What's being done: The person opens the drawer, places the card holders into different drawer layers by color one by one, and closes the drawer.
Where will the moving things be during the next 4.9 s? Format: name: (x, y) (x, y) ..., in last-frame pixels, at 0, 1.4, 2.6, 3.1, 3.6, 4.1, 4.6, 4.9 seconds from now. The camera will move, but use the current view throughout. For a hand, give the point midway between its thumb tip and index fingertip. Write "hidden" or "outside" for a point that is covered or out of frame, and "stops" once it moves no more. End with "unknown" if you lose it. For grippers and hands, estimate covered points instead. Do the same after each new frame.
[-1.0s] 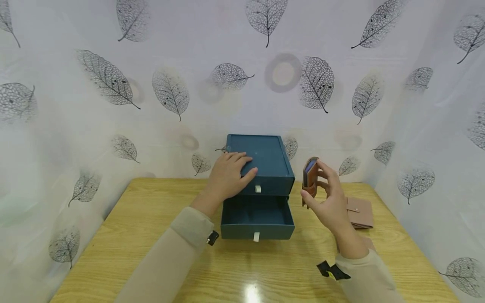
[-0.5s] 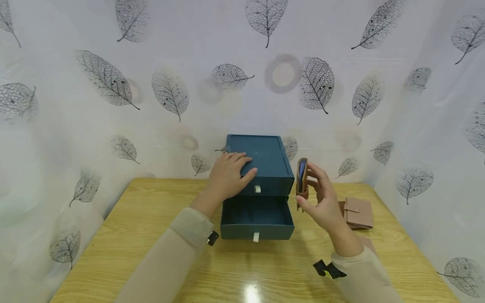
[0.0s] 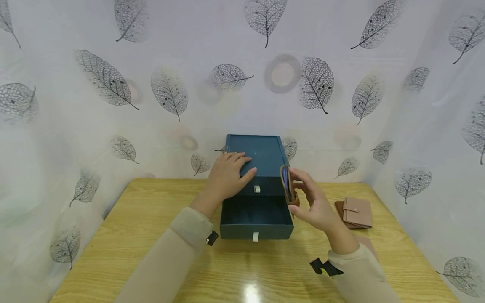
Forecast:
brown leather card holder: (289, 187) (269, 210) (261, 216) stops
right hand: (289, 187) (264, 211) (260, 214) (262, 213) (265, 213) (269, 213) (278, 211) (291, 209)

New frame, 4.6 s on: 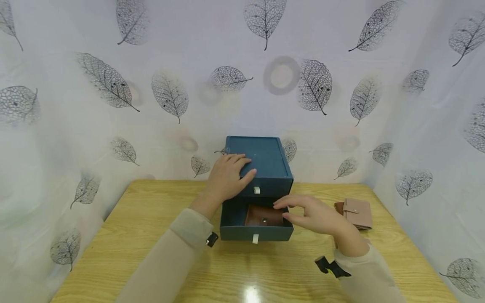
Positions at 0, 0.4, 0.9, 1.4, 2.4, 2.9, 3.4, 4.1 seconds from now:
pink card holder with strap: (358, 213) (358, 213) (358, 213) (358, 213) (358, 213) (348, 214) (349, 214) (353, 209)
right hand: (278, 212) (291, 209) (307, 206) (320, 204) (345, 193) (349, 197) (349, 202) (347, 211)

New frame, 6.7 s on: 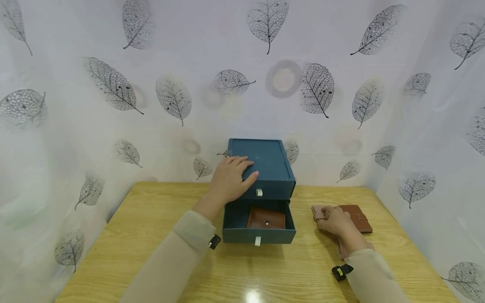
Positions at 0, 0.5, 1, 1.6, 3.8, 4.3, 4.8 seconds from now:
brown leather card holder: (357, 218) (357, 218) (354, 218) (350, 217) (350, 216) (353, 210) (353, 203)
right hand: (321, 217) (322, 215) (333, 209) (349, 207) (351, 213) (355, 208) (354, 201)

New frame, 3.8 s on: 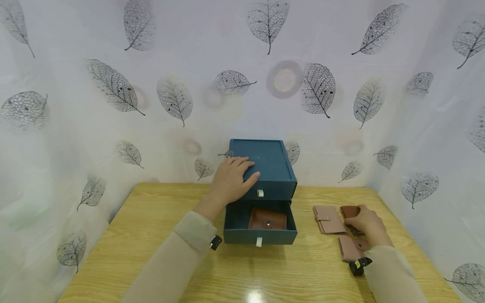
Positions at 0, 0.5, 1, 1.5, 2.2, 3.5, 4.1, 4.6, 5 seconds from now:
brown leather card holder: (352, 216) (354, 211) (354, 204) (352, 195) (348, 186) (314, 183) (289, 194) (277, 209) (273, 215)
right hand: (353, 214) (357, 209) (356, 201) (353, 191) (348, 179) (314, 181) (287, 193) (273, 209) (269, 216)

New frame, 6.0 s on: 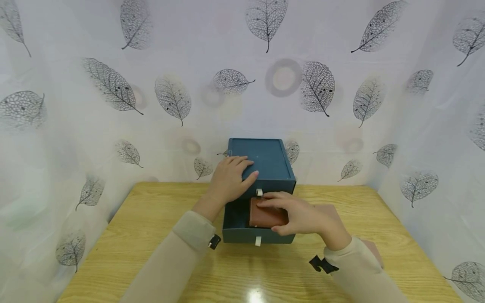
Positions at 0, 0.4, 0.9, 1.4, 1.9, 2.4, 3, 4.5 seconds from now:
right hand: (264, 217) (266, 214) (267, 213) (269, 216) (269, 222) (266, 231) (265, 242) (259, 234)

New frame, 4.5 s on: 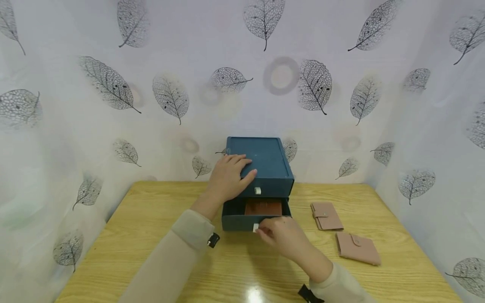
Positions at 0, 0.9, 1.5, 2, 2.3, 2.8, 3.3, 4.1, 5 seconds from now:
blue drawer with white pull tab: (256, 221) (255, 209) (255, 206) stops
right hand: (257, 233) (256, 219) (256, 214) (256, 213) (256, 213) (256, 218) (256, 226) (256, 229) (257, 234)

